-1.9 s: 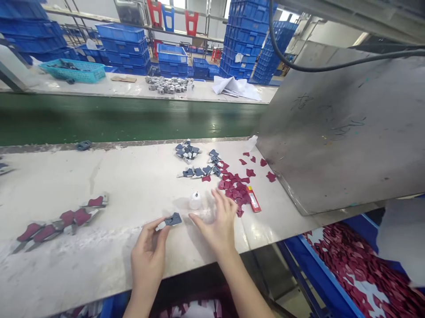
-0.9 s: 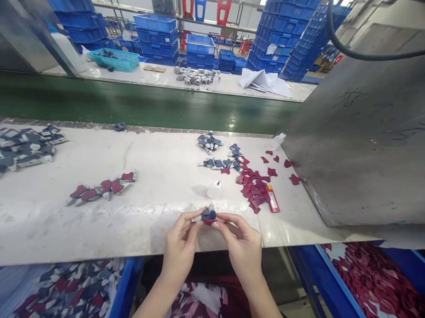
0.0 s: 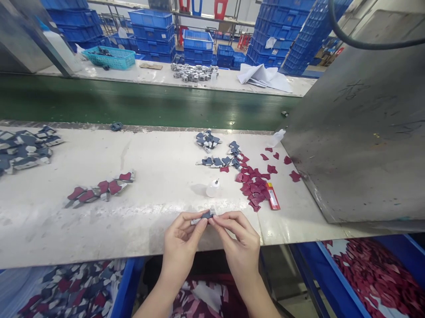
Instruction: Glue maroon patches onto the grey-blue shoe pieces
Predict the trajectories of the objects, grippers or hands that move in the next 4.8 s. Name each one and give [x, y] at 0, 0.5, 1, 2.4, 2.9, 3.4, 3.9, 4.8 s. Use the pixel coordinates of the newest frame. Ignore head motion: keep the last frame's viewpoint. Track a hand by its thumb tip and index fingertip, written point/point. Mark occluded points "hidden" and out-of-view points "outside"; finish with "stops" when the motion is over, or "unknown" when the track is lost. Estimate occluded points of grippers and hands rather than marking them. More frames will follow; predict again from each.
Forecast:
grey-blue shoe piece: [206, 216] [212, 222] [214, 222] [209, 223] [213, 236] [212, 236] [210, 232] hidden
left hand: [207, 219]/[204, 217] [211, 225]/[208, 221] [215, 226]/[212, 220] [203, 227]/[206, 217] [208, 236]/[212, 228] [208, 237]/[212, 228] [215, 235]/[217, 225] [121, 163]/[120, 163]
right hand: [215, 223]/[211, 220] [220, 227]/[216, 215] [221, 221]/[217, 216] [210, 233]/[217, 207] [214, 238]/[212, 234] [209, 245]/[216, 230] [217, 238]/[215, 237] [211, 211]/[207, 202]

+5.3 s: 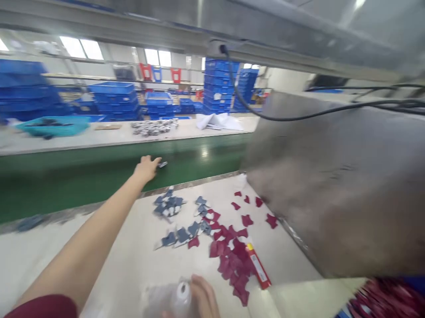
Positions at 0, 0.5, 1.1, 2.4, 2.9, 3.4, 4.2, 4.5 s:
clear plastic glue bottle: [177, 305] [183, 297] outside [183, 317] outside outside outside outside
grey-blue shoe piece: [162, 164] [153, 176] outside hidden hidden hidden hidden hidden
grey-blue shoe piece: [168, 239] [168, 239] [168, 239] [168, 239] [156, 294] outside outside outside
left hand: [162, 170]/[159, 164] [158, 178]/[155, 178] outside [153, 249]/[147, 235] [152, 312]/[153, 298] outside outside outside

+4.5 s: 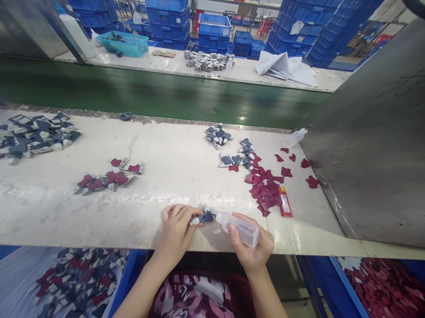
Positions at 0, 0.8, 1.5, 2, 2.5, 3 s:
right hand: [230, 225]/[234, 217] [237, 227]/[238, 223] [223, 225]/[227, 218] [223, 227]/[226, 218] [223, 228]/[225, 221] [235, 227]/[234, 224]

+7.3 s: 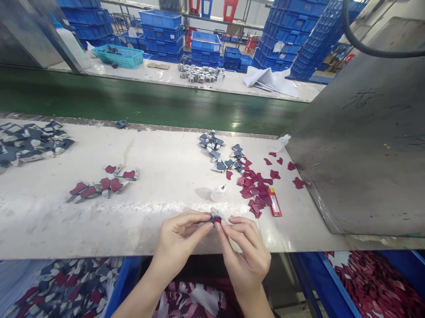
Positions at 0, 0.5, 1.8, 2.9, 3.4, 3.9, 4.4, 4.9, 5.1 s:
grey-blue shoe piece: [214, 219] [222, 227] [221, 220] [216, 212] [209, 223] [205, 245] [207, 252] [193, 257] [185, 257]
maroon patch: [216, 222] [221, 235] [221, 226] [217, 218] [210, 221] [202, 238] [208, 246] [191, 250] [184, 250]
left hand: [212, 226]/[212, 219] [215, 235]/[220, 230] [213, 229]/[215, 226] [211, 224]/[197, 207] [202, 223]/[195, 205] [199, 234]/[201, 230] [199, 239]/[202, 230] [191, 252]/[191, 232] [182, 253]/[182, 238]
right hand: [221, 228]/[216, 225] [225, 232]/[220, 222] [214, 231]/[218, 213] [216, 222]/[225, 203] [211, 231]/[213, 209] [199, 257]/[204, 242] [197, 260]/[209, 237] [192, 262]/[194, 257] [184, 264]/[185, 260]

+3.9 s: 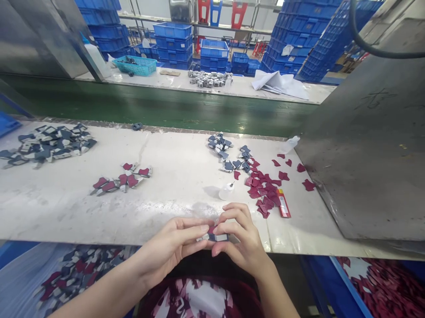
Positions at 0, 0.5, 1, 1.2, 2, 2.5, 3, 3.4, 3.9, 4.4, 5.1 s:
grey-blue shoe piece: [215, 235] [218, 240] [206, 244] [199, 244] [152, 195] hidden hidden hidden [142, 183] stops
maroon patch: [212, 229] [219, 234] [204, 238] [198, 237] [155, 195] hidden hidden hidden [142, 182] stops
grey-blue shoe piece: hidden hidden hidden hidden hidden hidden [212, 141] [210, 148] [194, 177] [194, 189] [194, 190]
left hand: [209, 226]/[210, 223] [209, 230]/[212, 223] [201, 241]/[201, 225] [193, 242]/[192, 230] [154, 199]/[153, 195] [163, 149]/[166, 145] [212, 147]/[215, 139] [206, 151]/[209, 149] [195, 179]/[197, 176] [197, 191]/[198, 188] [197, 191]/[200, 191]
right hand: [208, 247]/[213, 234] [207, 249]/[218, 228] [203, 250]/[204, 246] [196, 250]/[197, 247] [208, 226]/[204, 228] [218, 209]/[216, 199] [217, 210]/[215, 192] [218, 210]/[216, 194] stops

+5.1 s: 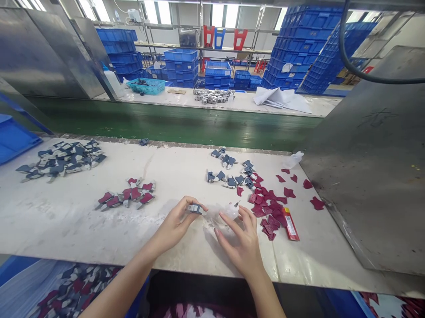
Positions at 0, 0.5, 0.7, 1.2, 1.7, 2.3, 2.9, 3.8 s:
clear plastic glue bottle: [227, 217] [226, 216] [229, 214] [227, 215] [226, 215] [226, 216] [254, 247] [240, 237]
grey-blue shoe piece: [195, 208] [68, 155] hidden hidden hidden hidden hidden hidden
grey-blue shoe piece: [210, 177] [210, 177] [210, 177] [210, 176] [203, 186] [201, 215] [207, 224] [210, 224]
left hand: [199, 210]/[202, 209] [95, 150]/[87, 150] [80, 138]/[77, 144] [210, 184]/[210, 168] [204, 190]/[206, 184] [197, 212]/[202, 214] [205, 226]/[207, 221] [207, 228]/[209, 224]
right hand: [221, 228]/[219, 215] [220, 230]/[218, 216] [220, 228]/[218, 214] [220, 227]/[218, 213] [220, 229]/[217, 214] [220, 229]/[218, 214] [236, 235]/[242, 221] [228, 230]/[230, 225]

